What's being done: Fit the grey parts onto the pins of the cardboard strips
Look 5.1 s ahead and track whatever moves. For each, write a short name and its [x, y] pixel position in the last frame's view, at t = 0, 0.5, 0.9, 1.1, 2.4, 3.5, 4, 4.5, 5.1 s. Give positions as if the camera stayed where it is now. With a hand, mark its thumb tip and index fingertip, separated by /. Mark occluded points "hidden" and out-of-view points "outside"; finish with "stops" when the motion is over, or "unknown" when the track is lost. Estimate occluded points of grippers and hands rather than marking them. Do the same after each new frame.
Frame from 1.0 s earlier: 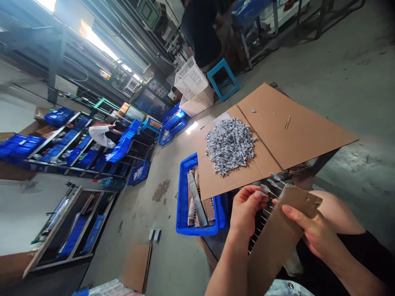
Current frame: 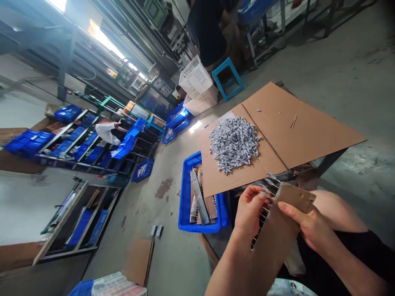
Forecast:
cardboard strip with pins: [277, 235] [280, 227] [273, 228] [272, 231] [277, 230] [272, 223] [273, 227] [279, 231] [277, 230]
small grey part: [267, 192] [271, 184] hidden hidden hidden hidden hidden hidden hidden
small grey part: hidden hidden hidden hidden hidden hidden [242, 168] [264, 197] [266, 194]
left hand: [266, 193]/[263, 192] [271, 179]/[266, 185] [242, 171]/[243, 171] [239, 166]/[242, 164] [262, 191]/[261, 196] [243, 164]/[244, 163] [242, 171]/[244, 170] [259, 193]/[258, 196] [267, 196]/[261, 201]
right hand: [280, 201]/[277, 197] [280, 195]/[278, 190] [281, 200]/[276, 196] [282, 201]/[276, 197] [282, 205]/[278, 200] [277, 202]/[274, 195] [278, 204]/[273, 199] [281, 210]/[276, 201] [279, 209]/[276, 203]

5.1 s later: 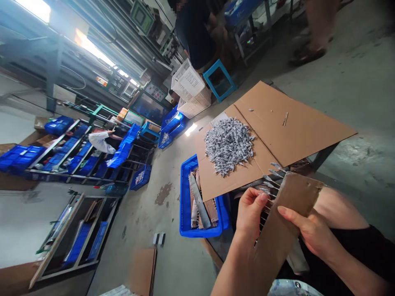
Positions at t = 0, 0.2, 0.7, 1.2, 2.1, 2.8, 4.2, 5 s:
cardboard strip with pins: [280, 228] [278, 225] [276, 216] [276, 223] [282, 225] [284, 224] hidden hidden
small grey part: hidden hidden [237, 163] [248, 180] [264, 192] [264, 191] hidden hidden
left hand: [266, 194]/[261, 199] [268, 192]/[262, 197] [242, 165]/[242, 167] [246, 176]/[247, 174] [261, 191]/[259, 197] [261, 191]/[259, 198] [234, 162]/[237, 161] [258, 183]/[256, 183]
right hand: [279, 206]/[276, 200] [278, 202]/[276, 197] [278, 198]/[271, 195] [276, 203]/[270, 199] [280, 207]/[275, 204] [281, 206]/[276, 203] unknown

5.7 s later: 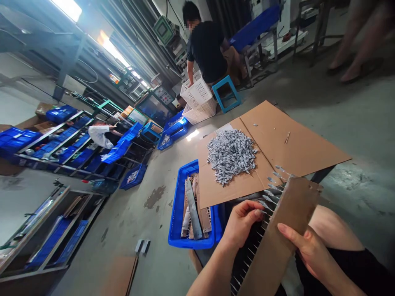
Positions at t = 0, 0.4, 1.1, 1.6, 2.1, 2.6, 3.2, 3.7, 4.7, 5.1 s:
cardboard strip with pins: [279, 240] [280, 241] [278, 228] [275, 224] [277, 229] [279, 235] [279, 235] [281, 227] [275, 227] [279, 230]
small grey part: hidden hidden hidden hidden [244, 196] [260, 207] [259, 207] [264, 203] hidden hidden
small grey part: hidden hidden hidden hidden hidden hidden hidden hidden [234, 193] [255, 210]
left hand: [263, 211]/[262, 210] [267, 213]/[265, 212] [265, 204]/[260, 204] [231, 175]/[232, 174] [242, 193]/[242, 195] [260, 210]/[259, 212] [264, 214]/[259, 211] [268, 206]/[260, 206] [232, 190]/[233, 190] [252, 207]/[247, 210]
right hand: [279, 221]/[275, 218] [279, 222]/[275, 221] [275, 214]/[271, 213] [273, 210]/[267, 208] unknown

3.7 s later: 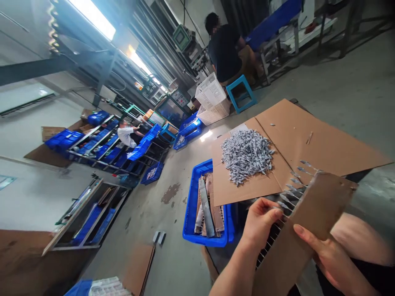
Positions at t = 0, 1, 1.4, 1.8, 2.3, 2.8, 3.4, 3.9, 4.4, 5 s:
small grey part: hidden [247, 194] [270, 214] [270, 214] [273, 214] [273, 207] hidden hidden hidden hidden
small grey part: hidden hidden hidden hidden hidden hidden [249, 203] [272, 218] stops
left hand: [285, 211]/[276, 210] [245, 192]/[246, 192] [266, 211]/[261, 213] [268, 211]/[262, 216] [272, 213]/[266, 219] [268, 206]/[265, 209] [247, 200]/[248, 201] [270, 218]/[271, 220] [275, 222]/[271, 220] [271, 220]/[267, 220]
right hand: [291, 224]/[289, 219] [287, 227]/[279, 225] [289, 229]/[283, 227] [288, 230]/[281, 227] [287, 228]/[281, 226] [287, 225]/[282, 221] [291, 229]/[284, 227] [293, 234]/[287, 230] [290, 232]/[283, 232] [290, 230]/[285, 229]

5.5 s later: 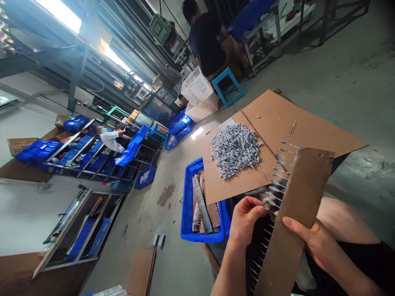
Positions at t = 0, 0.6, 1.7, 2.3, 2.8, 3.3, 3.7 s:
cardboard strip with pins: [293, 221] [292, 222] [289, 215] [295, 214] [288, 213] [290, 214] [294, 214]
left hand: [266, 208]/[262, 207] [271, 209]/[264, 209] [272, 210]/[270, 220] [268, 205]/[269, 215] [237, 178]/[239, 180] [236, 179]/[238, 176] [250, 192]/[248, 192]
right hand: [284, 215]/[279, 215] [283, 216]/[278, 216] [281, 212]/[276, 211] [284, 212]/[280, 210] [280, 211]/[276, 209] [280, 214]/[276, 206] [283, 215]/[278, 208]

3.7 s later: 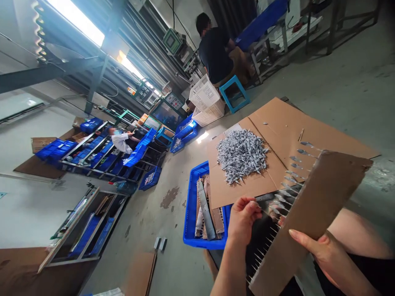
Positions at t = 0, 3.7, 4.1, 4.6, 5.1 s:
left hand: [255, 199]/[252, 199] [261, 164]/[261, 163] unknown

